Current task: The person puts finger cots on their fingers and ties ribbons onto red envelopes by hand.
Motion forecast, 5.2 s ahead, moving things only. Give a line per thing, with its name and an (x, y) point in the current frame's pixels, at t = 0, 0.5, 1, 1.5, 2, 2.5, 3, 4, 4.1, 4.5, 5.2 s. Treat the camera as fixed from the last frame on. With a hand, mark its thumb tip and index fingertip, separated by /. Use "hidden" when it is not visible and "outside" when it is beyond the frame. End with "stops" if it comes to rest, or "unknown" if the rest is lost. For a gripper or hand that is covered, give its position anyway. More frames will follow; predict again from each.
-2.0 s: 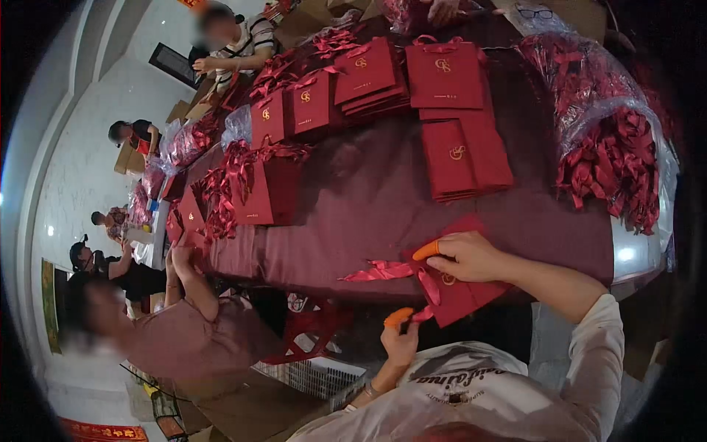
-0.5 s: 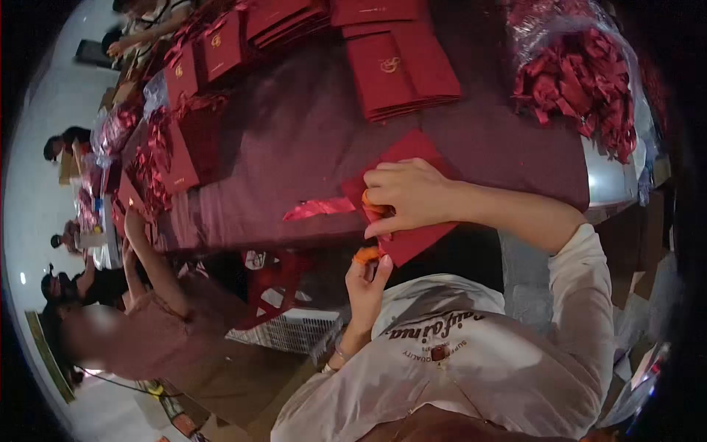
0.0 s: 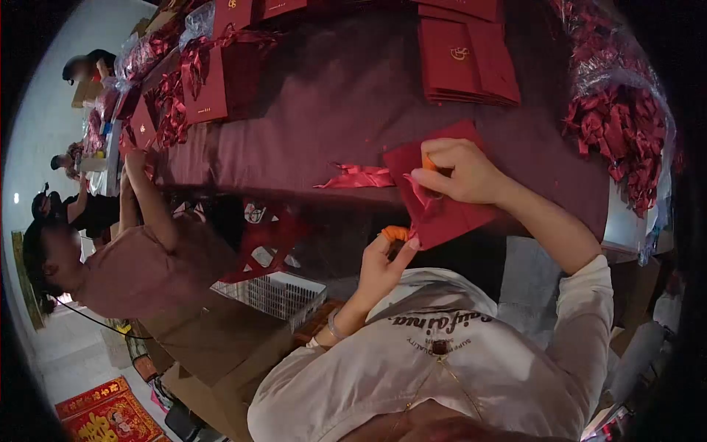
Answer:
red paper gift bag with ribbon handles: (442, 188) (443, 188) (439, 189) (439, 189) (446, 191) (513, 40) outside outside stops
red paper gift bag with gold logo: (468, 57) (468, 57) (468, 57) (468, 57) (468, 57) (470, 58) (471, 58) (447, 156) stops
left hand: (413, 243)/(410, 242) (419, 251)/(416, 240) (425, 241)/(426, 245) (409, 246)/(417, 247) (433, 255)/(431, 244) (447, 195)/(450, 162) (444, 62)/(405, 42) (412, 167)/(383, 141) (398, 172)/(365, 149) (418, 192)/(397, 164) (424, 194)/(390, 159)
right hand: (418, 185)/(435, 180) (413, 181)/(417, 174) (413, 186)/(430, 174) (413, 178)/(431, 174) (444, 202)/(432, 162) (545, 97)/(561, 57) outside (497, 179)/(513, 138) (542, 181)/(560, 151) (585, 196)/(594, 190) (589, 172)/(594, 168)

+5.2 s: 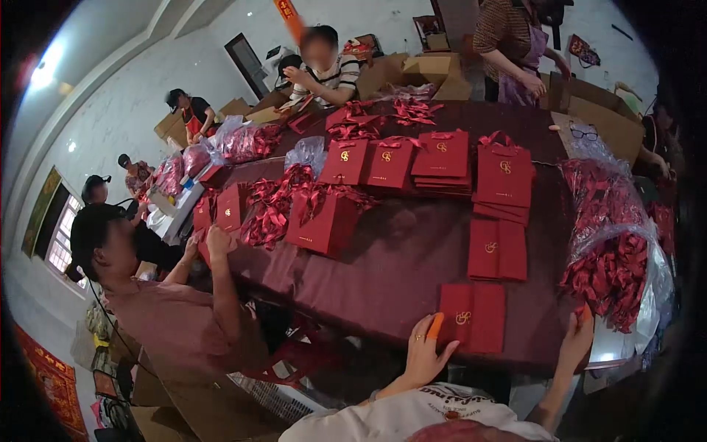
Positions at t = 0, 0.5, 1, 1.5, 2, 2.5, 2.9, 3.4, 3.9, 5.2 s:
red satin ribbon: hidden (549, 314) (510, 315) (515, 313) (510, 314) (509, 313) (510, 319) (507, 316) (509, 311) (503, 316)
left hand: (456, 340)/(440, 316) (449, 339)/(432, 316) (452, 340)/(436, 317) (443, 342)/(436, 317) (443, 347)/(436, 322) (441, 350)/(435, 323) (442, 350)/(437, 324) (441, 349)/(437, 323) (440, 347)/(438, 325) (405, 330)/(407, 321)
right hand: (574, 315)/(580, 310) (518, 346)/(521, 335) (469, 326)/(472, 320) (476, 321)/(476, 314) (457, 333)/(458, 326) (453, 337)/(457, 330) (454, 345)/(453, 336) (453, 338)/(454, 330) (453, 339)/(455, 332) (446, 344)/(455, 324)

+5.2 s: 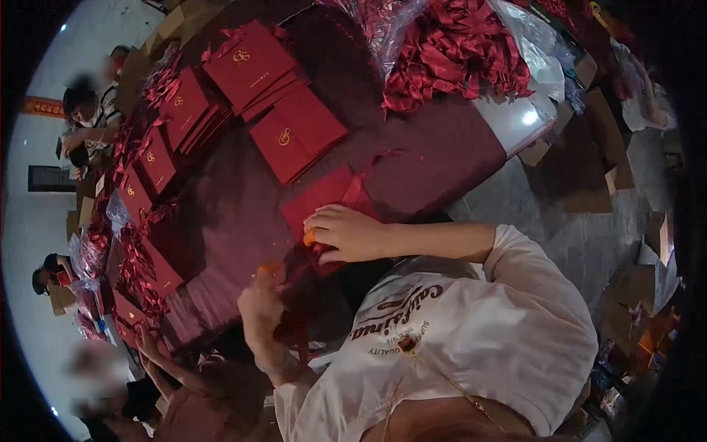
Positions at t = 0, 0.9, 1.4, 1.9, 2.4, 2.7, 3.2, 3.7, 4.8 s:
red paper gift bag with gold logo: (329, 215) (340, 223) (337, 231) (334, 233) (337, 231) (337, 231) (333, 241) (337, 239) (341, 234)
red satin ribbon: (357, 186) (343, 219) (329, 247) (329, 254) (329, 259) (330, 258) (332, 255) (331, 247) (281, 249)
left hand: (280, 283)/(274, 275) (318, 236)/(291, 232) (302, 242)/(284, 231) (303, 247)/(282, 231) (305, 248)/(284, 235) (303, 249)/(281, 238) (301, 248)/(279, 235) (308, 248)/(283, 231) (258, 274)/(244, 263)
right hand: (324, 262)/(313, 238) (353, 158)/(347, 155) (307, 223)/(304, 213) (306, 226)/(304, 218) (310, 234)/(308, 227) (310, 234)/(308, 227) (304, 228)/(297, 222) (302, 224)/(301, 218) (298, 221)/(294, 218)

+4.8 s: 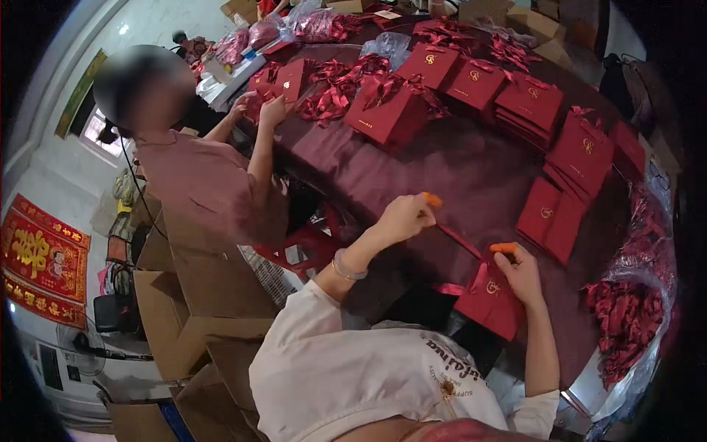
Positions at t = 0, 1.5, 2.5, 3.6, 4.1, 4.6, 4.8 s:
red paper gift bag with gold logo: (496, 295) (497, 298) (518, 278) (500, 264) (499, 271) stops
red satin ribbon: (462, 243) (465, 262) (488, 243) (470, 216) (476, 221) (473, 223) (471, 223)
red satin ribbon: hidden hidden hidden (543, 325) (535, 329) (526, 331) (524, 331)
left hand: (430, 226)/(435, 210) (432, 293)/(433, 281) (482, 287)/(482, 266) (441, 257)/(445, 244) (468, 283)/(469, 255) (463, 287)/(460, 254) (461, 287)/(458, 250)
right hand: (498, 255)/(496, 249) (499, 256)/(496, 247) (600, 334)/(607, 336) (503, 271)/(504, 259) (492, 280)/(494, 271) (480, 288)/(484, 280) (475, 284)/(480, 278)

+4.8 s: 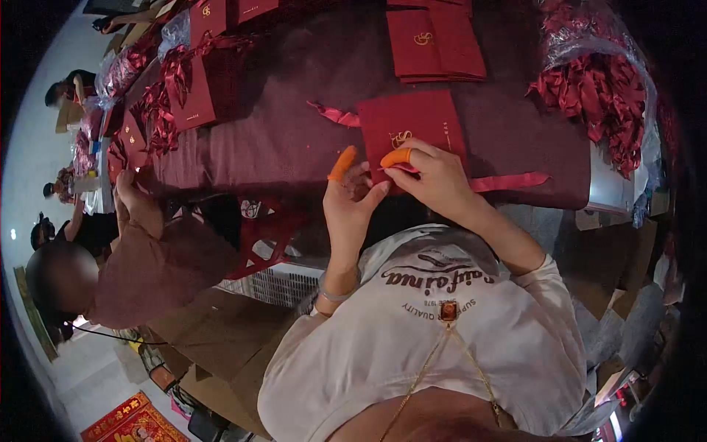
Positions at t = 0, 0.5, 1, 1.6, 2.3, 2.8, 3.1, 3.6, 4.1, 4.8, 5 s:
red paper gift bag with gold logo: (413, 141) (413, 142) (414, 142) (412, 140) (413, 141) (414, 140) (413, 142) (413, 142) (412, 144) (417, 160) (421, 168)
red satin ribbon: (339, 116) (339, 119) (340, 123) (341, 121) (341, 119) (345, 118) (344, 123) (336, 122) (347, 124) (330, 130) (337, 127)
red satin ribbon: (492, 182) (492, 186) (490, 183) (496, 183) (509, 186) (510, 182) (373, 181) (412, 175) (424, 187) (463, 185) (437, 183)
left hand: (385, 184)/(351, 151) (387, 188)/(356, 154) (390, 190)/(359, 154) (393, 192)/(359, 155) (376, 182)/(363, 141) (351, 180)/(356, 162) (320, 209)/(313, 189) (361, 151)/(346, 135) (373, 141)/(346, 120) (377, 154)/(347, 130) (379, 158)/(354, 134)
right hand: (393, 172)/(395, 161) (395, 174)/(399, 165) (398, 180)/(402, 172) (397, 176)/(399, 165) (401, 166)/(395, 156) (403, 172)/(397, 155) (405, 180)/(393, 162) (443, 147)/(436, 136) (464, 218)/(469, 208) (525, 182)/(512, 149) (477, 128)/(461, 109)

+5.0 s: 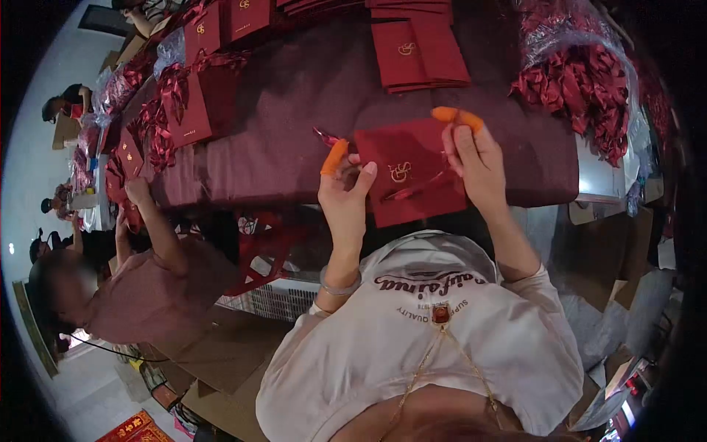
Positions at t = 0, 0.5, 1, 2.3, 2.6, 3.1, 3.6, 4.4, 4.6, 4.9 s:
red satin ribbon: (328, 138) (334, 142) (341, 147) (327, 146) (327, 150) (327, 157) (327, 164) (330, 165) stops
red satin ribbon: (425, 185) (414, 199) (403, 207) (411, 192) (409, 191) (414, 185) (390, 183) (381, 188) (380, 190) (379, 193)
left hand: (370, 165)/(345, 144) (367, 175)/(344, 152) (378, 179)/(351, 155) (358, 159)/(358, 150) (359, 164)/(359, 134) (356, 175)/(354, 161) (300, 181)/(285, 156) (375, 230)/(361, 204) (374, 232)/(357, 205) (374, 223)/(357, 195)
right hand: (460, 129)/(444, 112) (393, 151)/(392, 139) (395, 171)/(397, 161) (386, 150)/(381, 140) (390, 149)/(381, 138) (398, 155)/(379, 139) (392, 151)/(376, 141) (394, 140)/(380, 136) (394, 137)/(381, 131) (412, 223)/(384, 173)

